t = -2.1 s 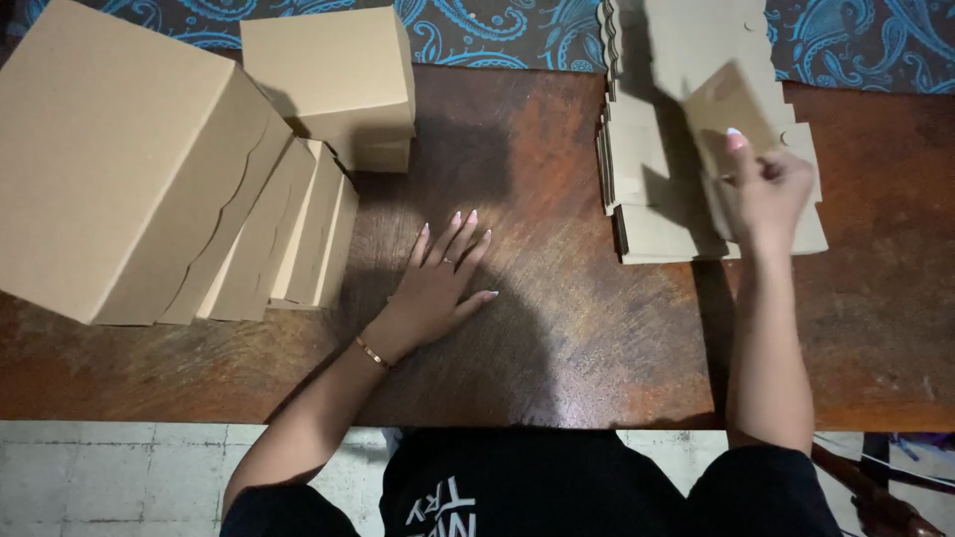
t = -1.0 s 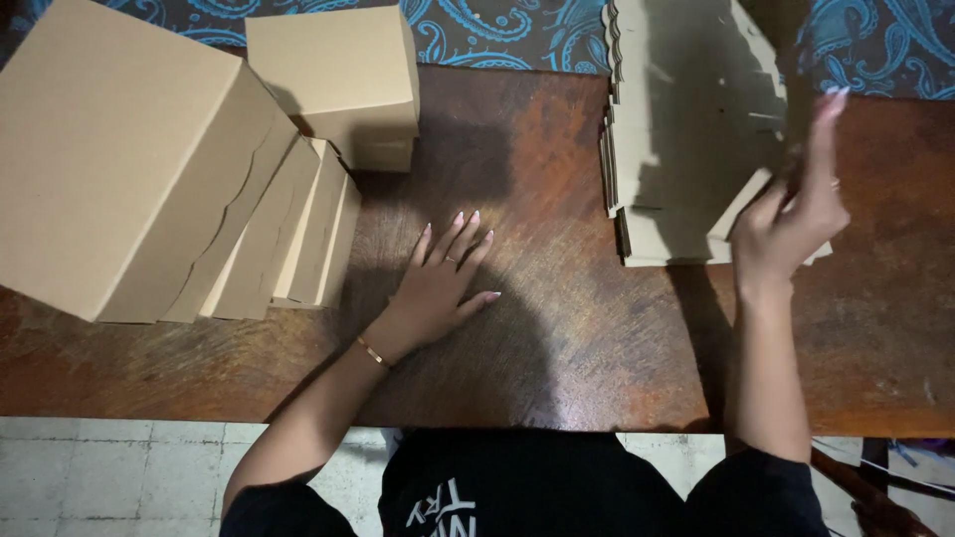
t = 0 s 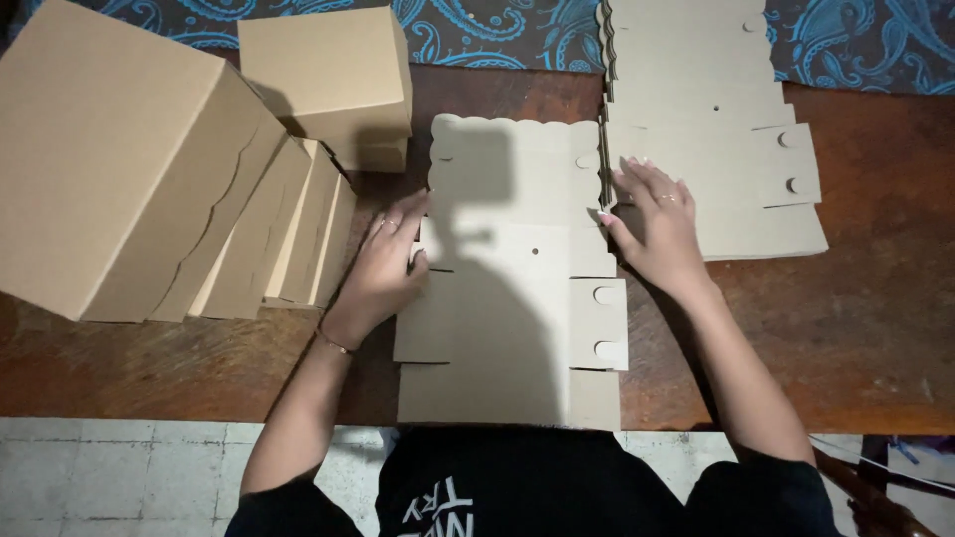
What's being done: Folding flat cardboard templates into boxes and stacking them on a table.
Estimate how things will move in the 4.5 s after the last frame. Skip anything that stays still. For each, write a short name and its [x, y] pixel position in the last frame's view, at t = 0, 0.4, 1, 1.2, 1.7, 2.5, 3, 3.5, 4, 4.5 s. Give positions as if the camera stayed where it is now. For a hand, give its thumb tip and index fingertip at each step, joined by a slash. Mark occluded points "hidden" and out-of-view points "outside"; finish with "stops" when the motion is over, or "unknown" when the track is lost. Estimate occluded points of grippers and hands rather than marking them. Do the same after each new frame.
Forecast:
stack of flat cardboard templates: [701, 122] [701, 122] [710, 117] [714, 117] [715, 119] [728, 116] [738, 118] [743, 140] [746, 208] [743, 212]
left hand: [424, 253]/[434, 196] [504, 197]/[467, 141] [499, 197]/[453, 139] [494, 195]/[448, 127] [490, 200]/[450, 119] [493, 200]/[460, 130] [493, 197]/[463, 128] [495, 192]/[464, 127] [494, 193]/[464, 124] [500, 198]/[477, 114]
right hand: [603, 219]/[615, 176] [573, 165]/[598, 123] [603, 143]/[604, 125] [614, 137]/[602, 124] [603, 146]/[612, 120] [607, 144]/[627, 142] [613, 153]/[629, 157] [615, 167]/[629, 175] [611, 198]/[613, 205] [567, 180]/[584, 124]

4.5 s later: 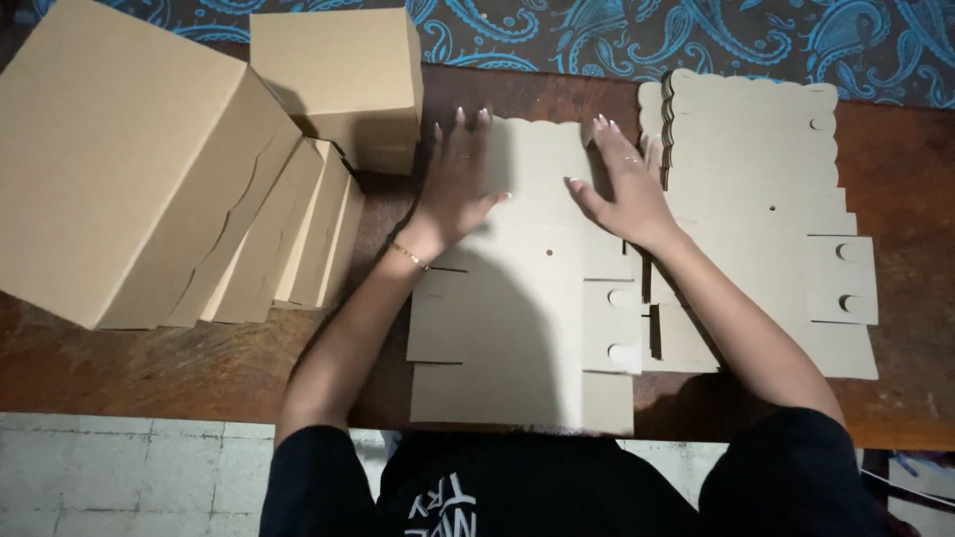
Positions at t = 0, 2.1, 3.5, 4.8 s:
scalloped cardboard box template: [525, 268] [528, 278] [525, 244] [524, 240]
left hand: [508, 198]/[487, 113] [491, 199]/[499, 164] [541, 243]/[524, 159] [537, 329]/[520, 245]
right hand: [577, 183]/[595, 127] [546, 241]/[563, 183] [621, 231]/[637, 197] [518, 320]/[548, 256]

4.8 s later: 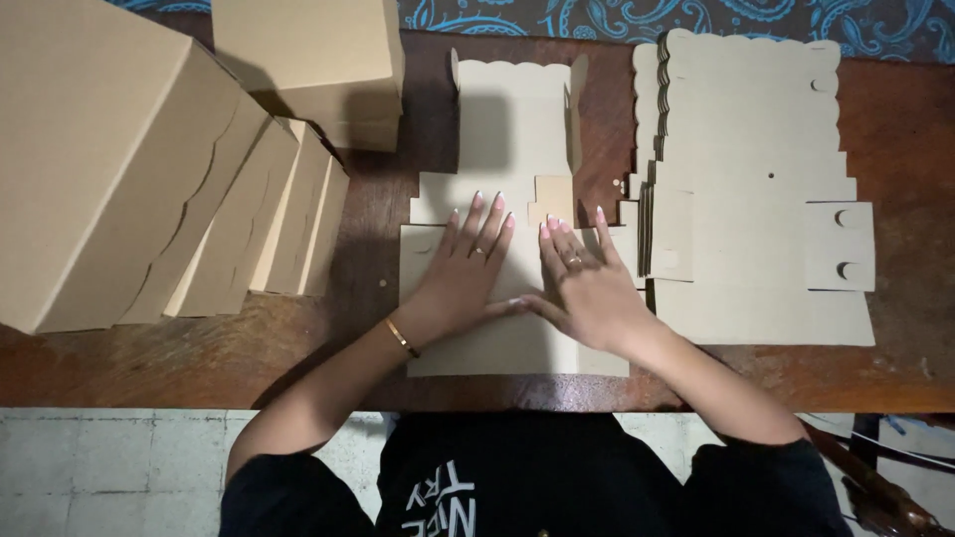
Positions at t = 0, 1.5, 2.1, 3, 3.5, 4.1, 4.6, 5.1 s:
scalloped cardboard box template: [515, 218] [515, 220] [515, 223] [513, 169] stops
left hand: [531, 308]/[512, 223] [512, 266]/[481, 183] [445, 305]/[417, 248] [519, 312]/[495, 221] [500, 300]/[447, 203] [454, 302]/[455, 268] [496, 330]/[485, 279] [496, 335]/[487, 283]
right hand: [510, 301]/[541, 234] [535, 305]/[551, 233] [602, 331]/[621, 268] [524, 295]/[543, 223] [552, 287]/[595, 219] [561, 327]/[576, 254] [507, 356]/[544, 279] [508, 361]/[537, 280]

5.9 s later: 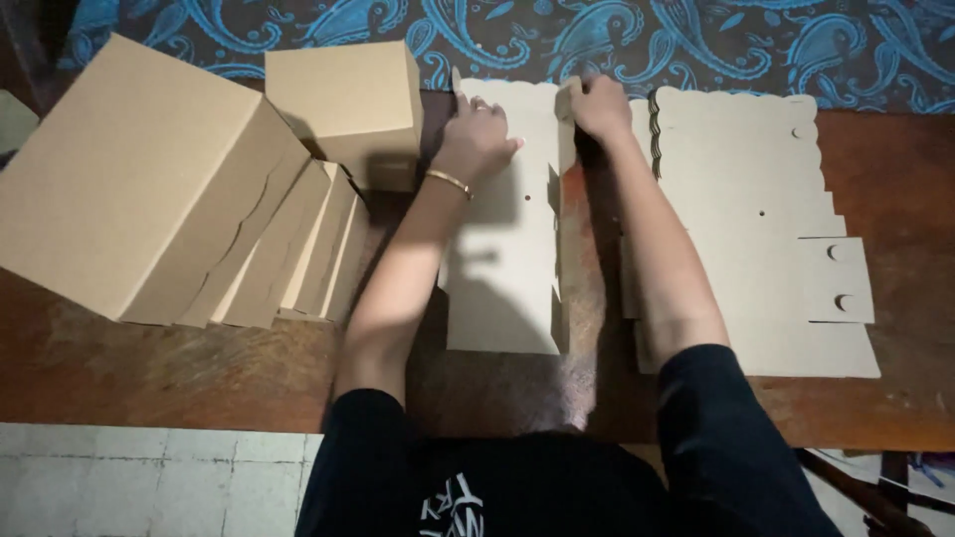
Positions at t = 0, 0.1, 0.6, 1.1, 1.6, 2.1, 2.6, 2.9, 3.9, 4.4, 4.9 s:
scalloped cardboard box template: [507, 212] [507, 213] [550, 178] [523, 184] [526, 183] [538, 188] [535, 193] [532, 196] [523, 197] [514, 206] [500, 199]
left hand: [520, 138]/[493, 105] [522, 141]/[497, 106] [555, 91]/[559, 89] [558, 115]/[521, 137] [527, 92]/[526, 109] [565, 114]/[567, 112] [570, 119]/[563, 130] [572, 122]/[566, 132] [586, 134]/[582, 127] [589, 143]/[586, 137] [577, 139]/[571, 140]
right hand: [571, 77]/[575, 94] [578, 76]/[578, 94] [656, 96]/[643, 61] [559, 158]/[556, 125] [594, 141]/[590, 128] [609, 115]/[607, 122] [609, 120]/[605, 128] [610, 123]/[603, 130] [614, 127]/[623, 143] [624, 131]/[630, 149] [614, 141]/[607, 150]

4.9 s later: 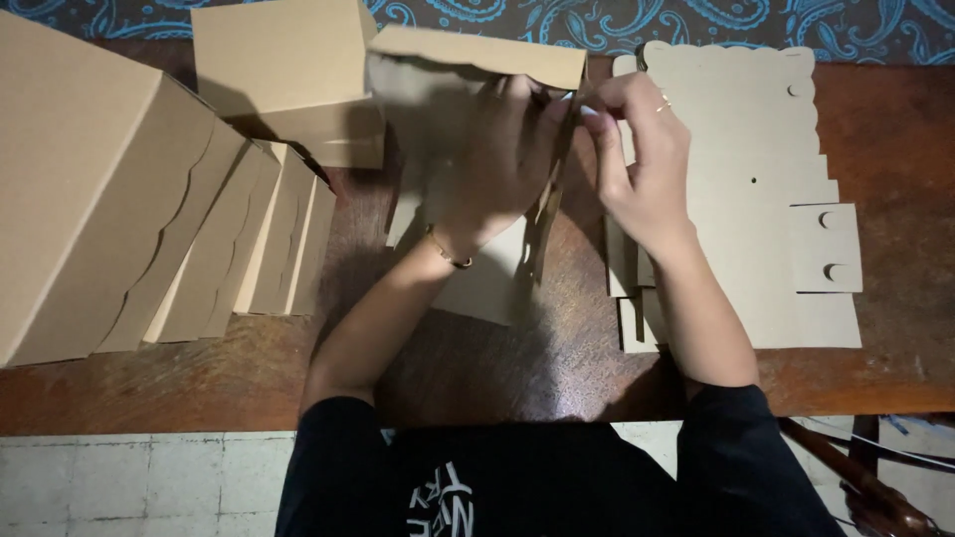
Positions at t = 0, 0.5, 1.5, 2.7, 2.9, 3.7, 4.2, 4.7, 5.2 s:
scalloped cardboard box template: [475, 176] [469, 182] [536, 146] [499, 234] [494, 235] [502, 219] [504, 222] [512, 217] [552, 178]
left hand: [558, 106]/[552, 107] [549, 120]/[544, 114] [507, 52]/outside [456, 121]/[493, 87] [451, 118]/[502, 89] [567, 112]/[567, 105] [570, 119]/[569, 126] [554, 114]/[557, 117] [554, 90]/[527, 35]
right hand: [601, 107]/[592, 118] [561, 108]/[589, 130] [670, 36]/[677, 64] [556, 117]/[566, 122] [570, 96]/[577, 125] [604, 95]/[601, 121] [601, 98]/[601, 132] [580, 107]/[586, 113] [659, 44]/[671, 67]

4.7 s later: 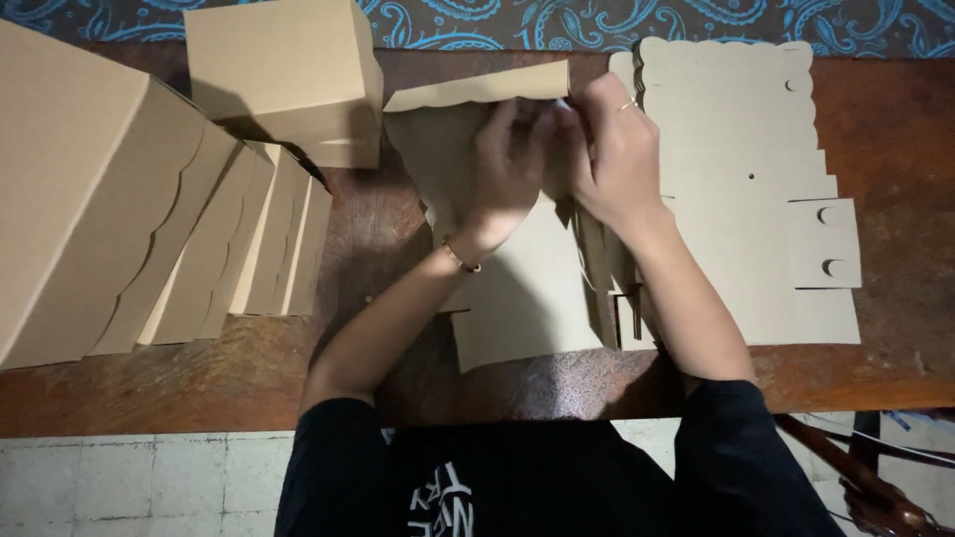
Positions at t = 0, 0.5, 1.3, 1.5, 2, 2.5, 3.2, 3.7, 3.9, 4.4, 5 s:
scalloped cardboard box template: [507, 218] [547, 179] [564, 177] [554, 178] [554, 203] [540, 189] [566, 196] [568, 206] [573, 211] stops
left hand: [548, 115]/[552, 117] [546, 91]/[519, 37] [535, 130]/[554, 38] [509, 113]/[539, 22] [570, 118]/[590, 52] [534, 99]/[540, 26] [508, 120]/[507, 22] [520, 147]/[517, 38] [538, 159]/[541, 57] [540, 166]/[534, 65] [541, 174]/[536, 69]
right hand: [573, 107]/[580, 113] [652, 44]/[665, 66] [672, 31]/[678, 88] [659, 33]/[661, 49] [616, 87]/[616, 129] [680, 57]/[649, 81] [670, 53]/[663, 31] [677, 42]/[667, 22] [660, 60]/[667, 18] [637, 74]/[647, 22] [639, 75]/[640, 27]

